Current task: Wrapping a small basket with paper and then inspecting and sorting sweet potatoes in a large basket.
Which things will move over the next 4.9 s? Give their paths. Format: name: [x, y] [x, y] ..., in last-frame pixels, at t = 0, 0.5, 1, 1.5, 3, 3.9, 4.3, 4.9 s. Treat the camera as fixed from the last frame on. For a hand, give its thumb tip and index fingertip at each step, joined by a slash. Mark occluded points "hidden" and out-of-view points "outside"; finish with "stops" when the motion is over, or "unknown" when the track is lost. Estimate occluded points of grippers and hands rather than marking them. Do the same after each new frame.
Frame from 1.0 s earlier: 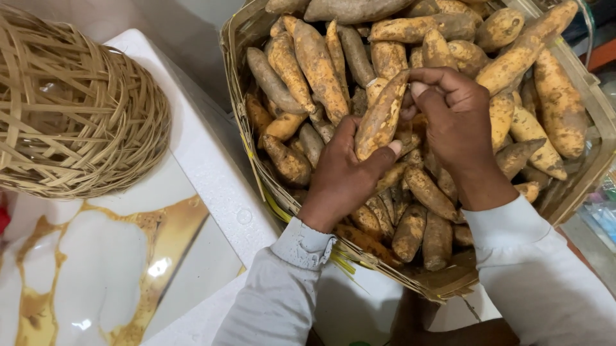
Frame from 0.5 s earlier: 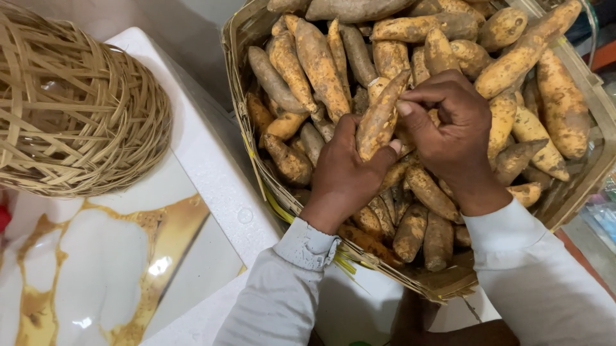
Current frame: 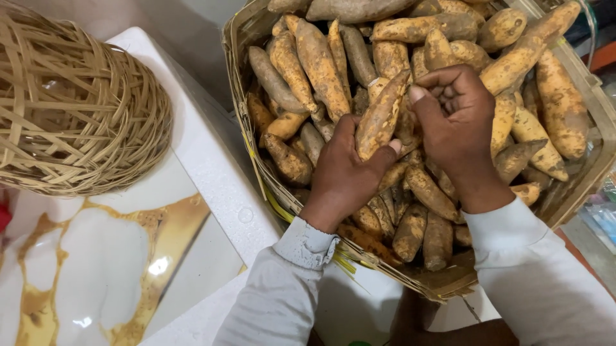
left hand: [397, 142]/[379, 132] [401, 148]/[388, 136] [403, 149]/[387, 136] [403, 151]/[385, 135] [400, 151]/[381, 135] [397, 140]/[379, 127] [404, 148]/[394, 131] [400, 145]/[390, 132]
right hand: [414, 89]/[419, 86] [413, 95]/[392, 95] [415, 96]/[394, 94] [416, 101]/[400, 93] [424, 89]/[405, 86] [415, 82]/[405, 104] [411, 98]/[411, 111] [402, 105]/[410, 106]

